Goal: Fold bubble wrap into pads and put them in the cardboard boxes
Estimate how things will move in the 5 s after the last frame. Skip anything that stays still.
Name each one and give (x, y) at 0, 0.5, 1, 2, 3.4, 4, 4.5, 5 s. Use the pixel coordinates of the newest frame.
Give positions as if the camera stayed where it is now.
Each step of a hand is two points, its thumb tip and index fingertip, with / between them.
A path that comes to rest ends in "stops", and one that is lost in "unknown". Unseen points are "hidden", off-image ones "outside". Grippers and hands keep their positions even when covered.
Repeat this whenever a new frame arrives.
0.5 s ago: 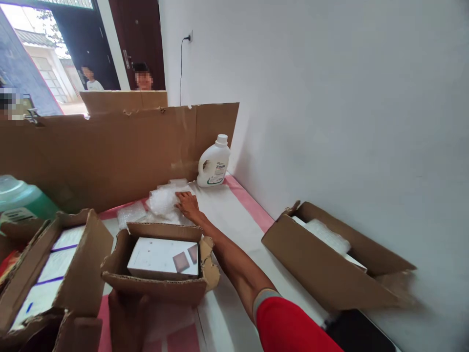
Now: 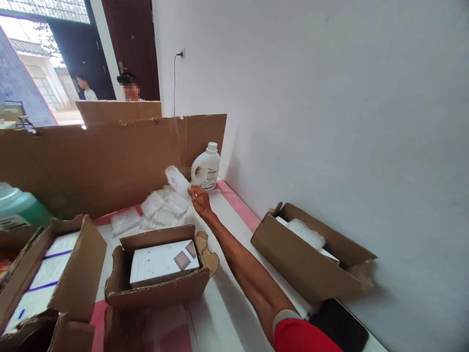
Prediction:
bubble wrap sheet: (178, 182) (256, 219) outside outside outside outside outside outside
left hand: (145, 308)/(122, 286) (144, 324)/(124, 302) outside outside outside outside outside outside
right hand: (189, 189)/(184, 193) (288, 225)/(273, 235) outside outside outside outside outside outside

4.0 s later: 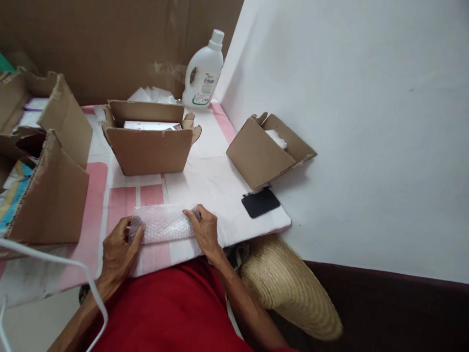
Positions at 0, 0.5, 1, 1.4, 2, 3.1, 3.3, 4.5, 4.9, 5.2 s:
bubble wrap sheet: (164, 224) (165, 221) (165, 220) (168, 216) (175, 234) (182, 219) (180, 214) (141, 118) (143, 129) (151, 133)
left hand: (144, 227)/(139, 225) (164, 243)/(167, 223) (153, 240)/(155, 228) (147, 240)/(154, 235) (150, 253)/(166, 244) (172, 231)/(185, 218) (165, 225)/(182, 211) (138, 185)/(142, 172) (132, 173)/(136, 160) (114, 163)/(106, 152)
right hand: (186, 210)/(198, 221) (190, 207)/(194, 204) (175, 237)/(176, 216) (172, 235)/(170, 218) (196, 246)/(183, 243) (196, 205)/(199, 202) (191, 196)/(193, 202) (143, 120)/(140, 127) (144, 132)/(134, 116) (172, 93)/(170, 89)

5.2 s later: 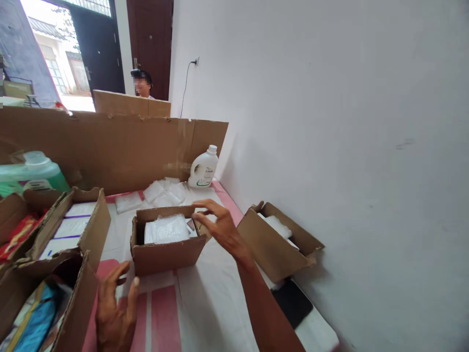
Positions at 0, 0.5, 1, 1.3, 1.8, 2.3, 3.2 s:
cardboard box with white carton and bubble pad: (277, 242) (277, 242) (277, 242) (277, 242) (277, 242) (277, 236) (286, 237)
cardboard box with white patterned carton: (169, 241) (164, 245) (187, 255) (208, 215) (228, 201) (233, 200) (248, 199)
left hand: (137, 281)/(130, 264) (143, 269)/(137, 255) (159, 289)/(147, 264) (190, 224)/(182, 216) (220, 200)/(207, 190) (234, 210)/(219, 195) (246, 221)/(231, 210)
right hand: (193, 216)/(191, 210) (207, 264)/(202, 249) (222, 291)/(220, 265) (233, 249)/(240, 230) (233, 233)/(247, 220) (285, 237)/(281, 231) (288, 235)/(293, 229)

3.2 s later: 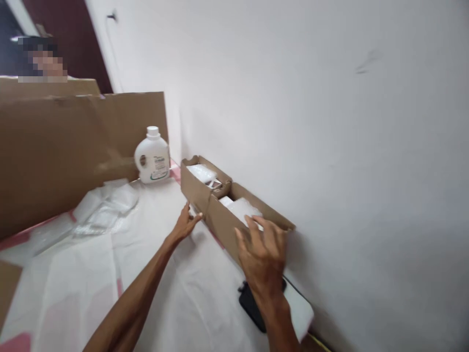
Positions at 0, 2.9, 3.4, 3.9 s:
cardboard box with white carton and bubble pad: (245, 223) (245, 236) stops
bubble wrap sheet: hidden (120, 200) outside outside
right hand: (242, 228)/(246, 219) (127, 202)/(140, 191) outside outside

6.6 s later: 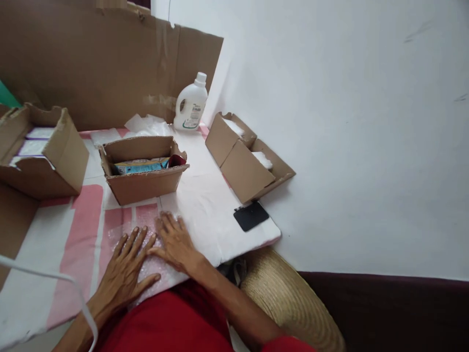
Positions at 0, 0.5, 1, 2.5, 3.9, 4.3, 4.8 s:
bubble wrap sheet: (145, 252) (155, 255) (160, 265) (155, 243) (157, 243) stops
left hand: (156, 273)/(155, 240) (132, 303)/(138, 265) (107, 298)/(124, 280) (121, 268)/(130, 251) (152, 279)/(162, 258) (135, 279)/(143, 260) (121, 275)/(124, 267)
right hand: (148, 247)/(156, 218) (192, 281)/(188, 237) (202, 270)/(193, 254) (191, 233)/(199, 239) (183, 267)/(193, 235) (150, 287)/(150, 262) (152, 281)/(148, 263)

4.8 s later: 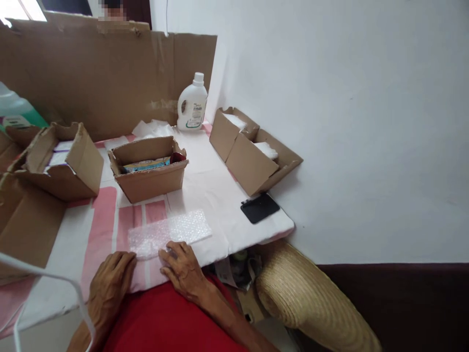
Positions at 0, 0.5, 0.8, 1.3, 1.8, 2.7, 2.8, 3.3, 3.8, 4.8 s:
bubble wrap sheet: (169, 234) (182, 228) (183, 226) (182, 225) (181, 231) (173, 240) (173, 244) (182, 239) (181, 234) (181, 211)
left hand: (134, 262)/(137, 255) (159, 249)/(162, 245) (174, 239)/(177, 237) (170, 245)/(176, 238) (160, 230)/(147, 217) (156, 253)/(145, 254) (155, 256)/(146, 258) (175, 256)/(182, 240) (182, 260)/(190, 243) (167, 225)/(178, 217)
right hand: (162, 269)/(158, 253) (163, 267)/(160, 253) (168, 265)/(163, 258) (175, 252)/(174, 234) (172, 252)/(172, 246) (178, 268)/(173, 260) (180, 267)/(174, 263) (193, 244)/(194, 250) (194, 243)/(191, 228) (188, 203)/(183, 209)

